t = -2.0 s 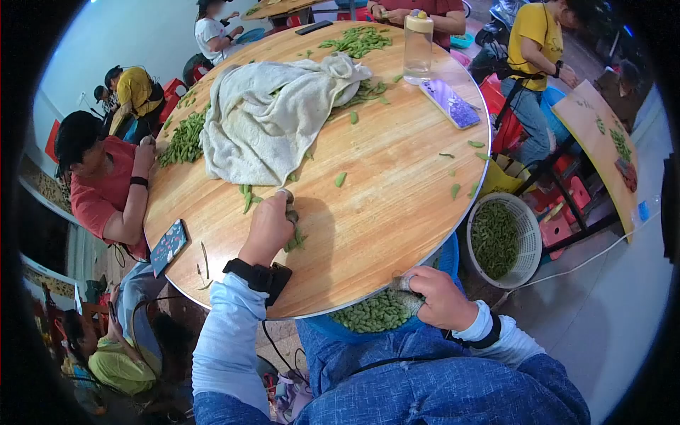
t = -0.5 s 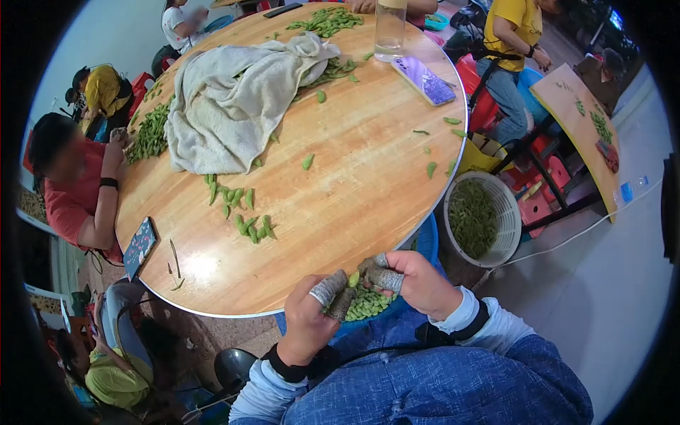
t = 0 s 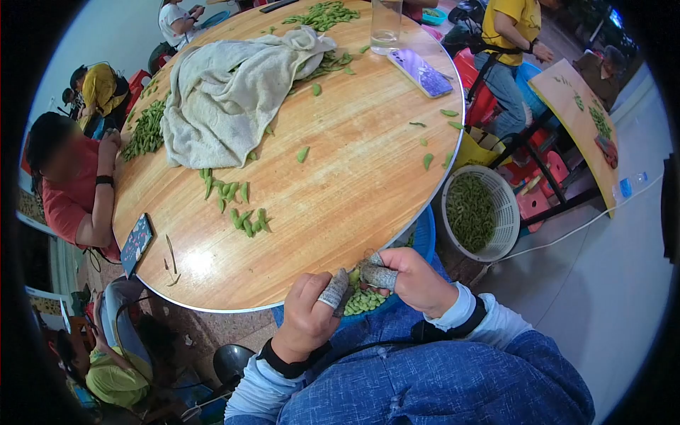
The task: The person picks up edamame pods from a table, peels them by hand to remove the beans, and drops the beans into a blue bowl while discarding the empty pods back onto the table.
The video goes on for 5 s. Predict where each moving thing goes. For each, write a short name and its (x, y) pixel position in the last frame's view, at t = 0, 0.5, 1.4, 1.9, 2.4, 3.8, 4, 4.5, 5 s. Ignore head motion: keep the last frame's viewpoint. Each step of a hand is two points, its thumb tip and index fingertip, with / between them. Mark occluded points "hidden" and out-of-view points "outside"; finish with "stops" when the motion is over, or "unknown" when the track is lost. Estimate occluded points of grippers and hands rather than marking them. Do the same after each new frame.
left hand: (344, 290)/(345, 276) (347, 289)/(337, 274) (351, 298)/(350, 289) (347, 298)/(345, 288) (346, 291)/(344, 272) (352, 288)/(345, 270) (352, 287)/(349, 265) (348, 284)/(343, 268) (333, 279)/(339, 264)
right hand: (365, 276)/(356, 281) (362, 275)/(353, 276) (360, 289)/(352, 284) (361, 290)/(354, 290) (359, 296)/(351, 284) (365, 286)/(360, 280) (364, 288)/(360, 279) (368, 283)/(365, 278) (376, 267)/(366, 271)

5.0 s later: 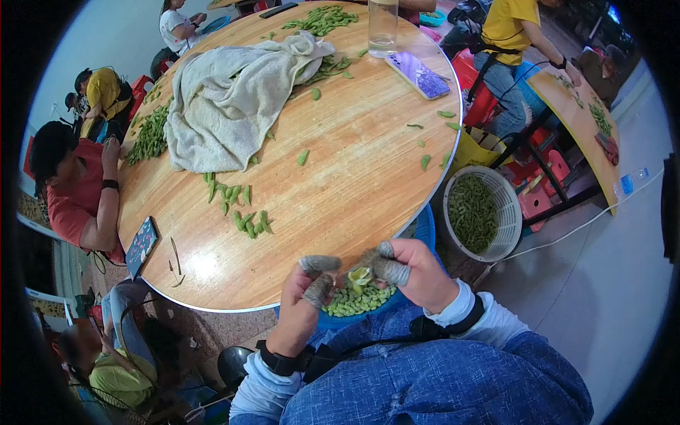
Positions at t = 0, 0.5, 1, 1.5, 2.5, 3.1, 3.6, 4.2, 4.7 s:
green edamame pod: (360, 275) (351, 271) (353, 277) (346, 270) (348, 272) (341, 277) (349, 285) (347, 284) hidden
left hand: (331, 277)/(337, 263) (348, 284)/(353, 281) (353, 294)/(361, 294) (352, 292)/(344, 282) (354, 289)/(349, 283) (348, 290)/(347, 284) (358, 299)/(360, 284) (352, 295)/(351, 281) (261, 228)/(259, 216)
right hand: (372, 265)/(363, 269) (371, 257)/(359, 249) (358, 278)/(349, 271) (370, 276)/(362, 268) (359, 285)/(350, 279) (362, 291)/(353, 281) (362, 291)/(352, 281) (359, 294)/(353, 286) (471, 226)/(472, 221)

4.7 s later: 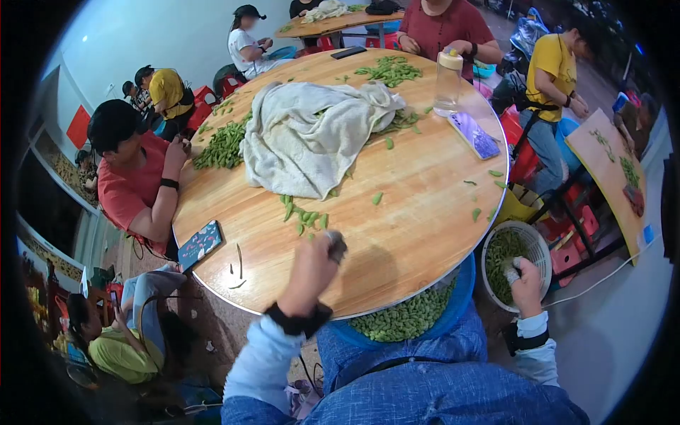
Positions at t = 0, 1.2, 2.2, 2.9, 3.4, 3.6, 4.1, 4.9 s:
green edamame pod: (324, 221) (392, 287) (392, 294) hidden hidden hidden hidden hidden
green edamame pod: (312, 242) (312, 242) (312, 242) (312, 242) (316, 250) (318, 253) (330, 263) (388, 285)
left hand: (342, 250)/(341, 240) (394, 286)/(385, 261) (388, 297)/(389, 285) (353, 284)/(356, 269) (312, 245)/(313, 237) (313, 248)/(314, 241) (329, 263)/(329, 252) (376, 300)/(372, 289)
right hand: (508, 269)/(508, 265) (402, 288)/(395, 290) (406, 298)/(402, 290) (505, 269)/(507, 263) (437, 281)/(435, 273) (412, 285)/(411, 277) (389, 295)/(383, 288) (401, 286)/(395, 283)

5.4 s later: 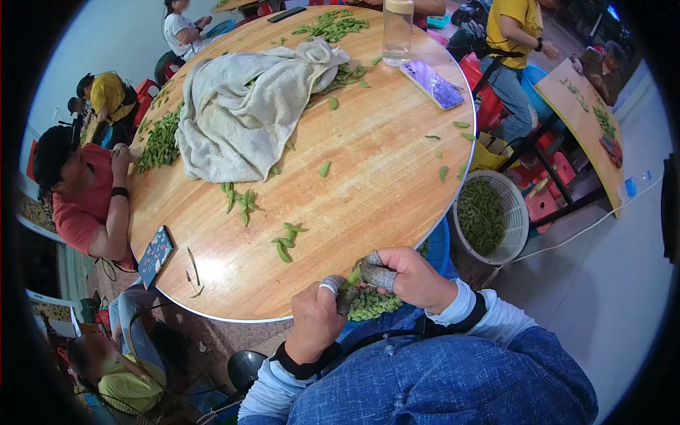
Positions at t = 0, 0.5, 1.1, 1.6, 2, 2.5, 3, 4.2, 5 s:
green edamame pod: (354, 275) (348, 278) (348, 271) (350, 277) (357, 280) (355, 274) (349, 278) (353, 272) (442, 224)
left hand: (346, 295)/(340, 282) (348, 289)/(340, 282) (341, 283)/(344, 285) (359, 281)/(351, 274) (351, 287)/(352, 286) (354, 289)/(357, 271) (350, 283)/(357, 272) (352, 283)/(355, 283) (317, 279)/(310, 272)
right hand: (367, 279)/(357, 279) (360, 275)/(353, 274) (359, 271)/(349, 272) (364, 273)/(361, 274) (365, 287)/(363, 282) (380, 286)/(378, 278) (372, 285)/(372, 276) (362, 283)/(352, 278) (454, 226)/(452, 216)

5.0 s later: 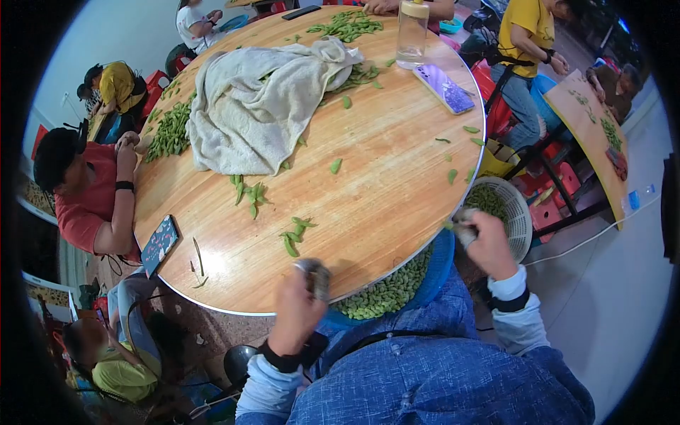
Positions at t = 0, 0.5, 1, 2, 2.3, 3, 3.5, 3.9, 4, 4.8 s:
green edamame pod: (290, 246) (301, 251) (355, 276) (358, 278) (359, 270) (366, 283) hidden hidden hidden hidden
green edamame pod: (301, 222) (301, 222) (301, 222) (301, 222) (301, 222) (301, 222) (301, 222) (295, 220) (293, 224) (372, 259)
left hand: (324, 274)/(318, 266) (304, 262)/(293, 255) (350, 287)/(351, 286) (359, 289)/(356, 287) (357, 294)/(352, 278) (364, 293)/(369, 291) (315, 262)/(325, 244) (288, 224)/(293, 217) (289, 226)/(293, 219) (360, 278)/(351, 264)
right hand: (461, 228)/(459, 218) (399, 263)/(393, 254) (369, 287)/(361, 288) (369, 288)/(359, 284) (367, 283)/(361, 277) (381, 291)/(378, 286) (483, 236)/(484, 227) (418, 252)/(414, 240) (403, 255)/(399, 243) (375, 270)/(368, 270)

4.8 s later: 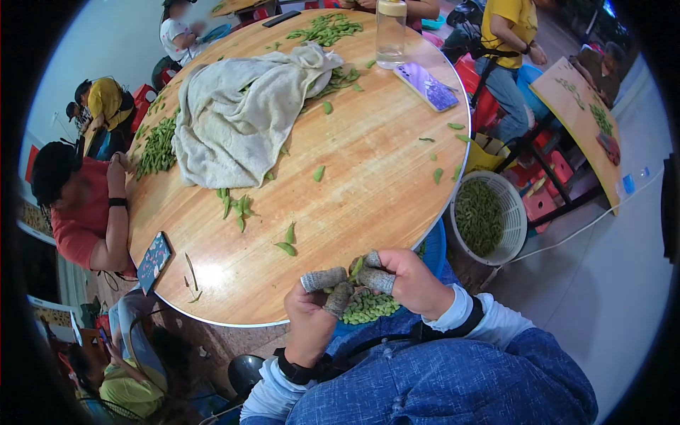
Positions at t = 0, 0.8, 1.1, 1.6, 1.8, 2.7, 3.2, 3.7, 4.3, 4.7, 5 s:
green edamame pod: (357, 267) (355, 268) (352, 265) (359, 266) (359, 271) (352, 282) (351, 288) (355, 290) (356, 287) (377, 286) hidden
left hand: (347, 286)/(337, 273) (348, 289)/(336, 276) (350, 286)/(340, 276) (349, 283)/(344, 273) (349, 284)/(347, 275) (352, 292)/(349, 277) (351, 291)/(349, 282) (359, 295)/(354, 282) (354, 294)/(347, 281) (368, 307)/(369, 289) (331, 282)/(333, 265)
right hand: (360, 278)/(353, 278) (363, 280)/(353, 280) (362, 279)/(350, 278) (366, 279)/(359, 277) (366, 282)/(360, 279) (364, 287)/(355, 281) (368, 299)/(360, 290) (375, 288)/(363, 282) (370, 286)/(362, 288) (389, 282)/(381, 280) (495, 222)/(493, 212)

